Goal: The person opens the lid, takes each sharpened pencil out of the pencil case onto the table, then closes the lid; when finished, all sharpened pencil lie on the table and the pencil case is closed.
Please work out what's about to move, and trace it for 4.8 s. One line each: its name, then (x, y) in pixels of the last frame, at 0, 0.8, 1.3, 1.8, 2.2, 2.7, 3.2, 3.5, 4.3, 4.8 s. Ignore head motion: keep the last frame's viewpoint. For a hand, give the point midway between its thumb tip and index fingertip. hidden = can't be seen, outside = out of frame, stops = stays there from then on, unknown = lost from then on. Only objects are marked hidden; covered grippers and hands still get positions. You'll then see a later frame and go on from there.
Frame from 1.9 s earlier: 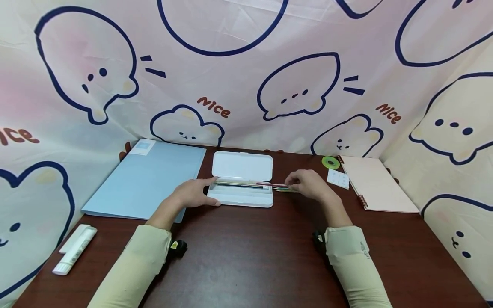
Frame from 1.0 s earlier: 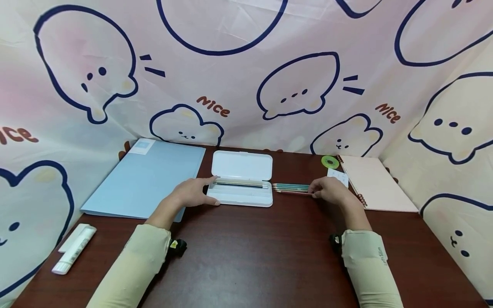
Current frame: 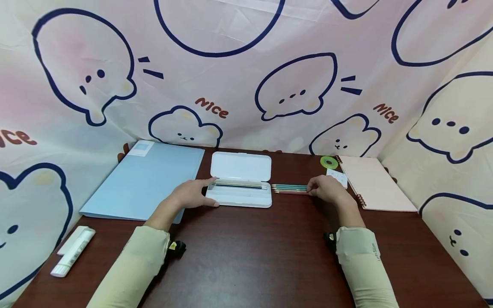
teal pencil: (238, 186) (238, 186) (238, 186) (238, 186) (239, 186) (242, 185) (262, 181) (278, 182) (299, 193) (299, 195)
right hand: (305, 193) (275, 180) (253, 185) (247, 195) (249, 196) (250, 190) (272, 184) (287, 185) (310, 195) (309, 195)

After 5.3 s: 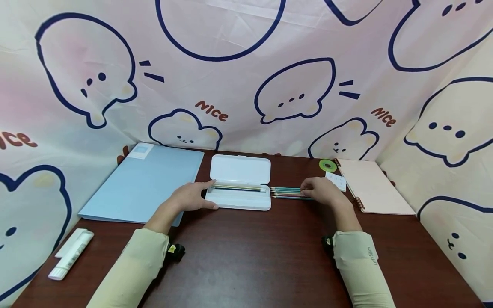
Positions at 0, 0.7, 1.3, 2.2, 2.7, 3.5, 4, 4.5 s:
dark blue pencil: (238, 189) (238, 189) (238, 189) (239, 194) (243, 190) (284, 187) (297, 193) (299, 198)
right hand: (296, 192) (252, 185) (247, 190) (250, 197) (254, 192) (291, 189) (306, 193) (309, 197)

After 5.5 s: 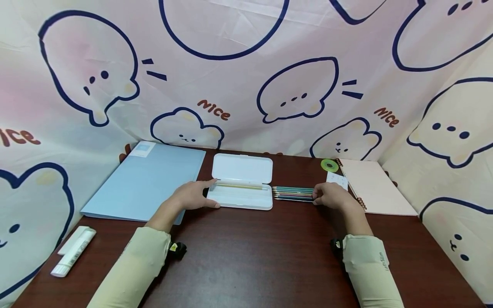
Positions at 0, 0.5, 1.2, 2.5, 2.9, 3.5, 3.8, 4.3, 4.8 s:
yellow pencil: (240, 187) (240, 187) (240, 187) (241, 196) (241, 196) (241, 196) (242, 193) (262, 185) (292, 188)
right hand: (309, 200) (302, 194) (256, 185) (252, 196) (251, 197) (251, 197) (251, 195) (273, 189) (301, 191)

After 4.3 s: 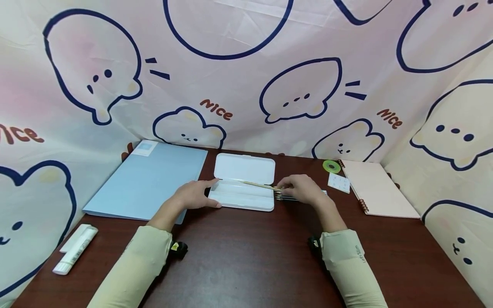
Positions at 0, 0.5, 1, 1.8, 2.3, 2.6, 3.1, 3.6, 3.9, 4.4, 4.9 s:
white plastic pencil case: (243, 183) (243, 183) (243, 183) (243, 183) (243, 183) (243, 183) (243, 183) (243, 183) (243, 183) (243, 187) (240, 193)
yellow pencil: (263, 186) (294, 188) (302, 196) (302, 202) stops
right hand: (274, 190) (303, 192) (314, 199) (314, 204) (314, 204) (313, 202) (300, 188) (268, 170) (267, 161) (264, 170) (257, 193)

